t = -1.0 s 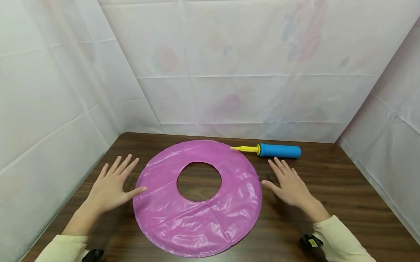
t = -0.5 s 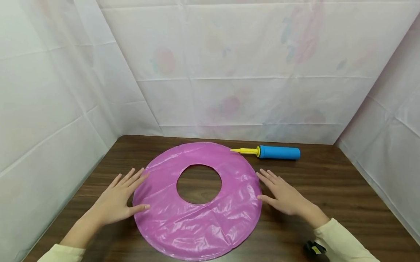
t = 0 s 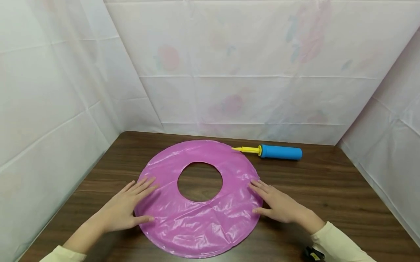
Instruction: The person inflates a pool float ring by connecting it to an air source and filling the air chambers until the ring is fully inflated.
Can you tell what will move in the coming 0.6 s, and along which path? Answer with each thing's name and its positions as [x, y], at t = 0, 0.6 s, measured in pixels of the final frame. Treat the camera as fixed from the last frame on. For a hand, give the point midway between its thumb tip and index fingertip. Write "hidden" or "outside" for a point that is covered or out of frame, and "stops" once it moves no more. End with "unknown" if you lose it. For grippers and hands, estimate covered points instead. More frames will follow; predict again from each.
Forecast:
left hand: [151, 203] [158, 217]
right hand: [245, 198] [242, 208]

